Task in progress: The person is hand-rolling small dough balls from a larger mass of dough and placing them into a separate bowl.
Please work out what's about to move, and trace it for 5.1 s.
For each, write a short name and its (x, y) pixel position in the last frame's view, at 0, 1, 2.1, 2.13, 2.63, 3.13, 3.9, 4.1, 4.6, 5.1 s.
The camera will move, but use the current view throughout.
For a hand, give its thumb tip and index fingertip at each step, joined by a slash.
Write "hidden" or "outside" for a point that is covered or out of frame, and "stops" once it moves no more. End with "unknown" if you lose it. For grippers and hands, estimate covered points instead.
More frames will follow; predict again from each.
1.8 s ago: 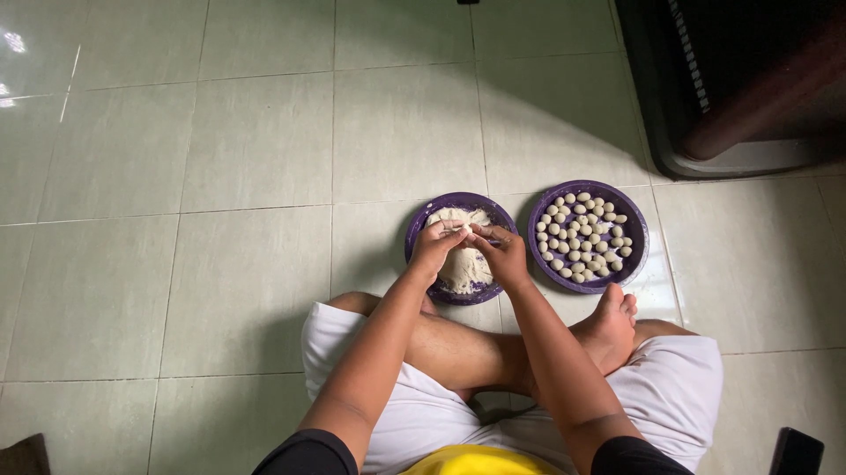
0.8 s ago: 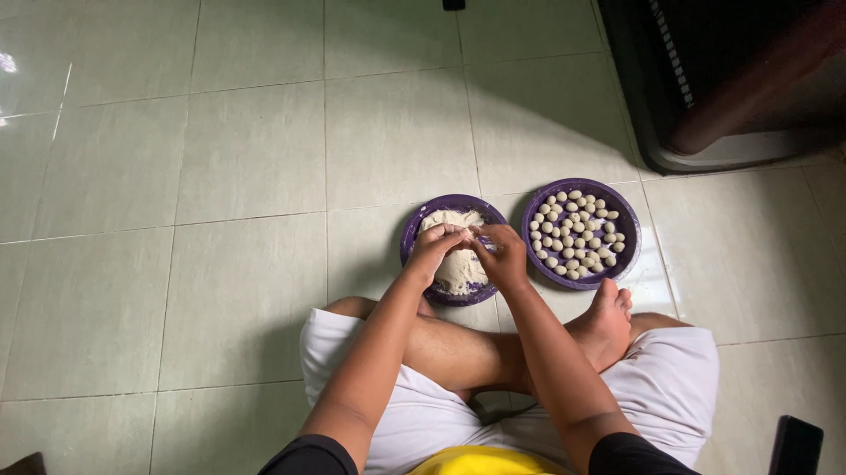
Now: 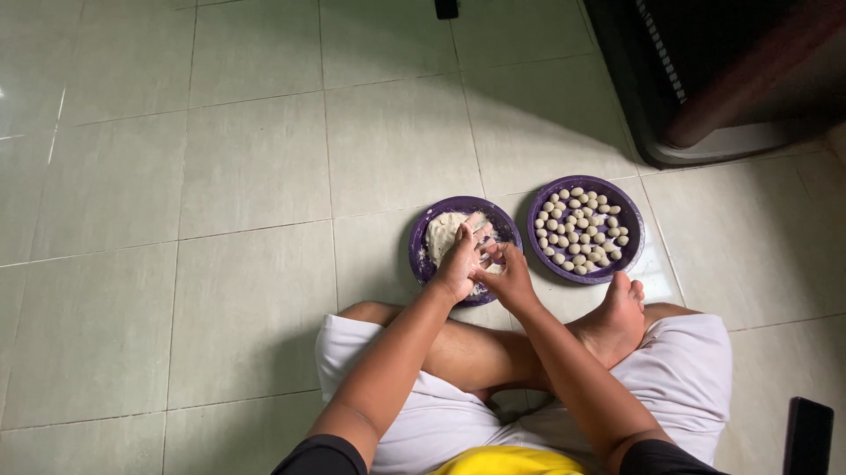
left hand: (456, 218)/(470, 211) (420, 223)/(445, 201) (473, 225)/(478, 207) (471, 226)/(481, 209) (423, 225)/(472, 206) (406, 224)/(433, 202) (480, 238)/(511, 216) (460, 234)/(483, 215) (432, 228)/(462, 207) (418, 222)/(444, 199)
right hand: (469, 274)/(488, 254) (469, 240)/(481, 206) (523, 222)/(524, 186) (520, 219)/(524, 184) (479, 231)/(493, 198) (466, 265)/(469, 232) (508, 222)/(518, 186) (506, 220)/(522, 188) (482, 253)/(498, 222) (471, 267)/(484, 235)

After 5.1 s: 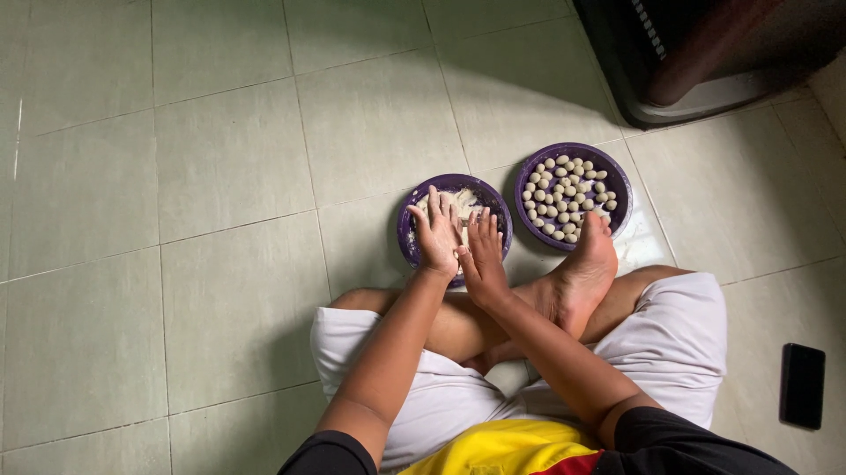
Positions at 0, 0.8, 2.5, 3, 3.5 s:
left hand: (401, 208)/(426, 182) (441, 210)/(450, 190) (473, 219)/(498, 215) (491, 250)/(504, 228) (550, 239)/(543, 199)
right hand: (459, 248)/(470, 215) (483, 263)/(478, 213) (511, 273)/(512, 202) (541, 280)/(534, 207) (596, 238)/(576, 183)

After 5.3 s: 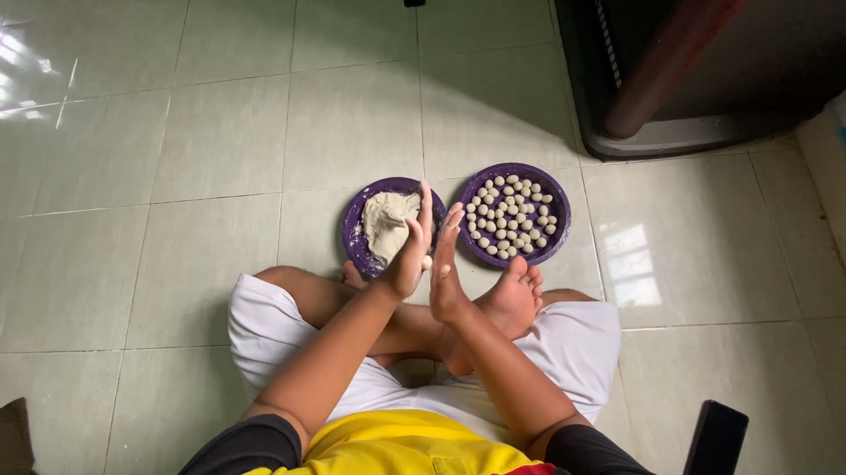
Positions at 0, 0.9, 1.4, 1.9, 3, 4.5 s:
left hand: (443, 230)/(436, 182) (432, 246)/(439, 228) (406, 219)/(411, 195) (424, 209)/(410, 170) (442, 300)/(455, 257) (414, 273)/(446, 227)
right hand: (448, 268)/(460, 211) (463, 254)/(474, 205) (438, 274)/(445, 226) (436, 278)/(441, 221) (500, 250)/(494, 201) (486, 229)/(491, 198)

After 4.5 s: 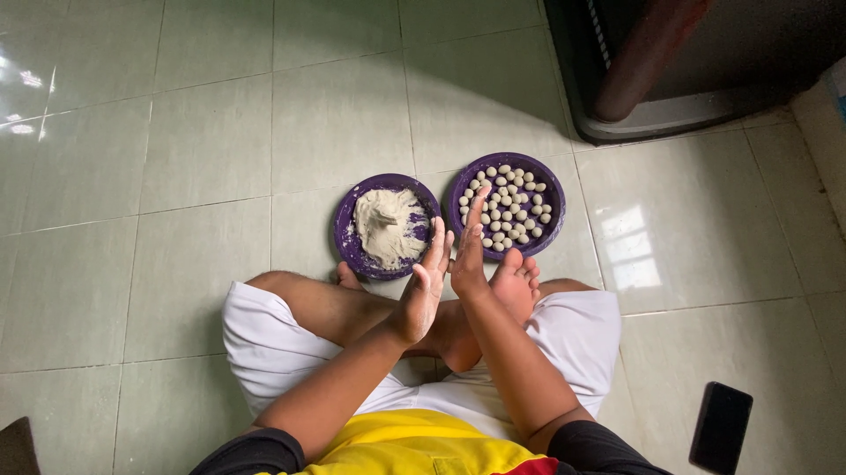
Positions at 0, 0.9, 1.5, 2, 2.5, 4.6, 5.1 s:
left hand: (409, 269)/(440, 220) (442, 277)/(449, 229) (442, 274)/(454, 246) (443, 301)/(458, 258) (428, 269)/(426, 215) (429, 219)/(439, 199) (452, 207)/(461, 188)
right hand: (482, 220)/(487, 188) (493, 233)/(480, 191) (499, 233)/(490, 189) (491, 222)/(489, 188) (451, 235)/(444, 204) (450, 265)/(450, 201) (492, 252)/(480, 198)

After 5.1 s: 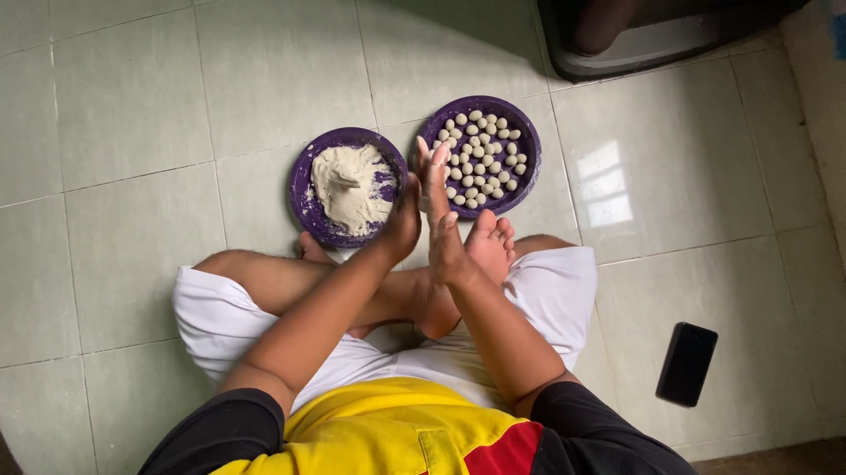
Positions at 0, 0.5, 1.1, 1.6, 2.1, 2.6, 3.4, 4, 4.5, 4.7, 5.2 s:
small dough ball: hidden (450, 190) (555, 146) hidden hidden hidden hidden hidden hidden hidden hidden
left hand: (411, 172)/(422, 141) (442, 161)/(439, 124) (444, 130)/(451, 105) (466, 130)/(475, 129) (382, 174)/(378, 146) (366, 207)/(348, 154) (356, 194)/(360, 171) (361, 189)/(359, 170) (349, 172)/(355, 157) (359, 182)/(360, 164) (367, 184)/(365, 171)
right hand: (461, 219)/(445, 154) (492, 176)/(462, 138) (616, 147)/(578, 115) (548, 120)/(524, 117) (523, 121)/(512, 116) (365, 188)/(372, 165) (361, 191)/(359, 175) (358, 181)/(361, 173) (367, 185)/(372, 168) (367, 189)/(371, 172) (363, 196)/(368, 179)

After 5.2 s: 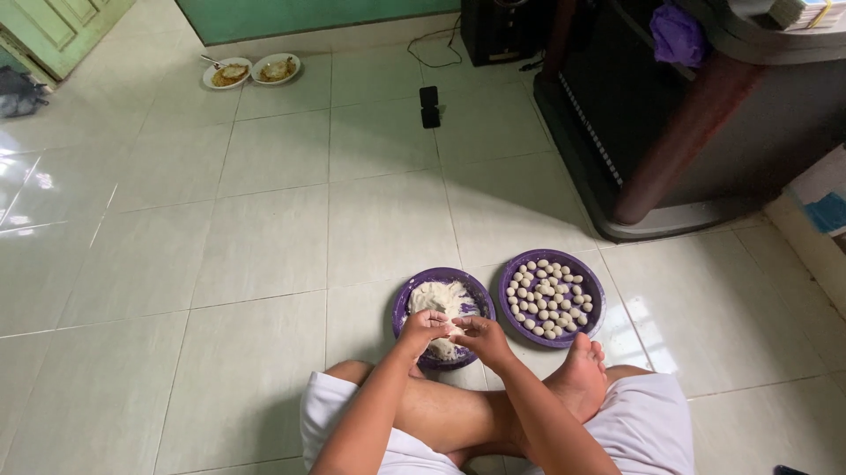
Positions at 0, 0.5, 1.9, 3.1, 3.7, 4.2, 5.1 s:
small piece of dough: (452, 329) (468, 319) (474, 312) (456, 317) (460, 316) (457, 318) (451, 330)
left hand: (450, 328)/(445, 318) (449, 324)/(442, 314) (441, 328)/(427, 325) (456, 318)/(453, 313) (452, 316)/(453, 313) (454, 315)/(454, 306) (432, 292)/(446, 290)
right hand: (450, 337)/(454, 323) (462, 321)/(467, 316) (466, 313)/(475, 305) (455, 327)/(463, 317) (453, 327)/(462, 311) (452, 328)/(457, 317) (443, 340)/(451, 328)

